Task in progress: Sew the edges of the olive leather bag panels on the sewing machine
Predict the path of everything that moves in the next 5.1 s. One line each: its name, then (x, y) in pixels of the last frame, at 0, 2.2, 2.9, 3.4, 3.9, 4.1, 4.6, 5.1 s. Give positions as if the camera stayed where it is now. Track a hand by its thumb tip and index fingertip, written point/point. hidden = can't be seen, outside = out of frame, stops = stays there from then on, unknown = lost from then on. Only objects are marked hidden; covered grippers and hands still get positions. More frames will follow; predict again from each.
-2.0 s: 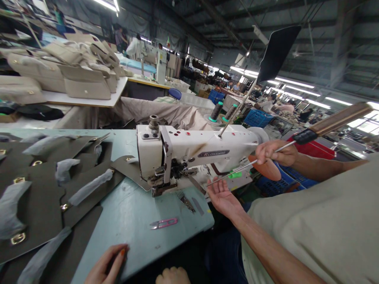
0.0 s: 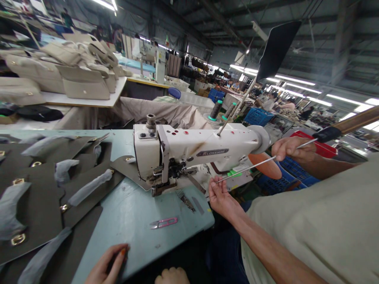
olive leather panel with wrapped handle: (21, 209) (108, 259) (129, 224) (113, 241) (108, 258) (109, 260) (111, 238) (121, 229)
pink thread snips: (164, 223) (168, 229) outside outside outside outside (149, 265) (156, 240)
left hand: (126, 254)/(127, 248) outside/(70, 281) (88, 248)/(129, 232) outside/(116, 256) outside/(134, 272) outside/(133, 265) (119, 259)/(128, 249) (129, 241)/(135, 254)
right hand: (222, 187)/(205, 182) (147, 230)/(152, 243) (120, 282)/(108, 276) outside/(116, 275) outside outside (127, 269)/outside (138, 243)/(137, 262)

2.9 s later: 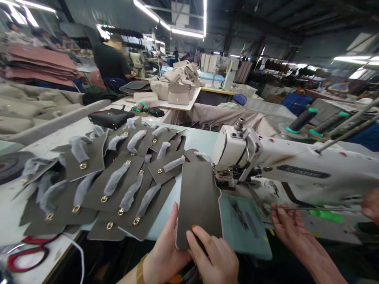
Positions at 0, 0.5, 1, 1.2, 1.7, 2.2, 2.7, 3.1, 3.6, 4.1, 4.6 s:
olive leather panel with wrapped handle: (199, 204) (188, 210) (182, 222) (183, 224) (184, 207) (190, 204) (191, 208) (196, 191) (198, 181) (201, 169) (203, 168)
pink thread snips: (191, 274) (200, 275) outside outside (206, 249) (212, 231) (211, 238) (215, 218) (216, 207) (219, 195) (220, 193)
left hand: (180, 203)/(205, 209) (173, 232)/(191, 221) (187, 251)/(196, 243) (190, 248)/(197, 238) (191, 225)/(195, 222) (197, 217)/(199, 230) (203, 226)/(205, 232) (203, 205)/(203, 214) (204, 190)/(205, 194) (210, 180)/(209, 183) (212, 178)/(212, 178)
right hand: (196, 241)/(188, 232) (201, 247)/(193, 235) (195, 276)/(189, 263) (202, 282)/outside (196, 236)/(196, 256) (202, 223)/(198, 238) (203, 228)/(206, 242) (207, 210)/(204, 223) (208, 198)/(206, 212) (213, 186)/(210, 197) (213, 183)/(208, 194)

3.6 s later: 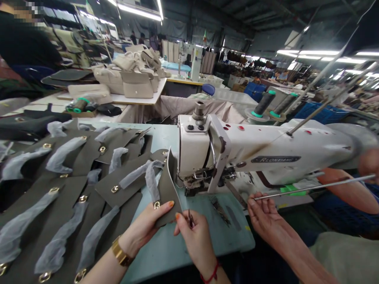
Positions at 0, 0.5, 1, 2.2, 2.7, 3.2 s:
olive leather panel with wrapped handle: (166, 192) (170, 174) (172, 172) (171, 171) (170, 171) (163, 175)
pink thread snips: (191, 219) (194, 201) (195, 198) (195, 199) (192, 204) (198, 208)
left hand: (173, 204)/(175, 208) (180, 187)/(181, 189) (183, 183)/(183, 183) (181, 187)/(185, 187) (182, 184)/(180, 187) (181, 186)/(182, 191)
right hand: (178, 213)/(177, 233) (184, 193)/(182, 208) (185, 189)/(180, 205) (185, 191)/(182, 207) (183, 196)/(183, 211) (187, 200)/(184, 209)

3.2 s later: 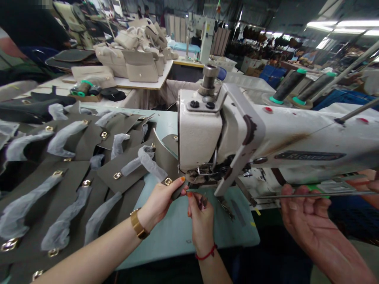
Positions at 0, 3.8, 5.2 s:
olive leather panel with wrapped handle: (165, 166) (164, 189) (141, 191)
left hand: (184, 178)/(185, 184) (181, 200)/(185, 181) (179, 196)/(183, 184)
right hand: (190, 193)/(186, 202) (228, 202)/(217, 208) (190, 197)/(186, 205)

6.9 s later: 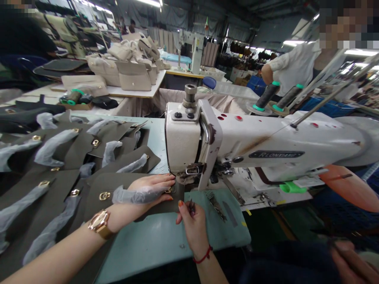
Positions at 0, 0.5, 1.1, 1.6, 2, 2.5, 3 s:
olive leather panel with wrapped handle: (136, 196) (134, 194) (133, 185) (136, 179) (142, 184) stops
pink thread snips: (192, 208) (192, 207) (192, 197) (192, 191) (190, 190) (194, 194) (193, 193)
left hand: (170, 196)/(175, 186) (171, 193)/(173, 187) (175, 181)/(176, 180) (162, 186)/(162, 177) (169, 198)/(174, 200) (175, 188)/(167, 207) (175, 188)/(170, 204)
right hand: (181, 200)/(179, 217) (181, 200)/(181, 217) (183, 192)/(181, 206) (181, 183)/(180, 203) (180, 183)/(181, 202) (184, 187)/(180, 206) (181, 186)/(181, 200)

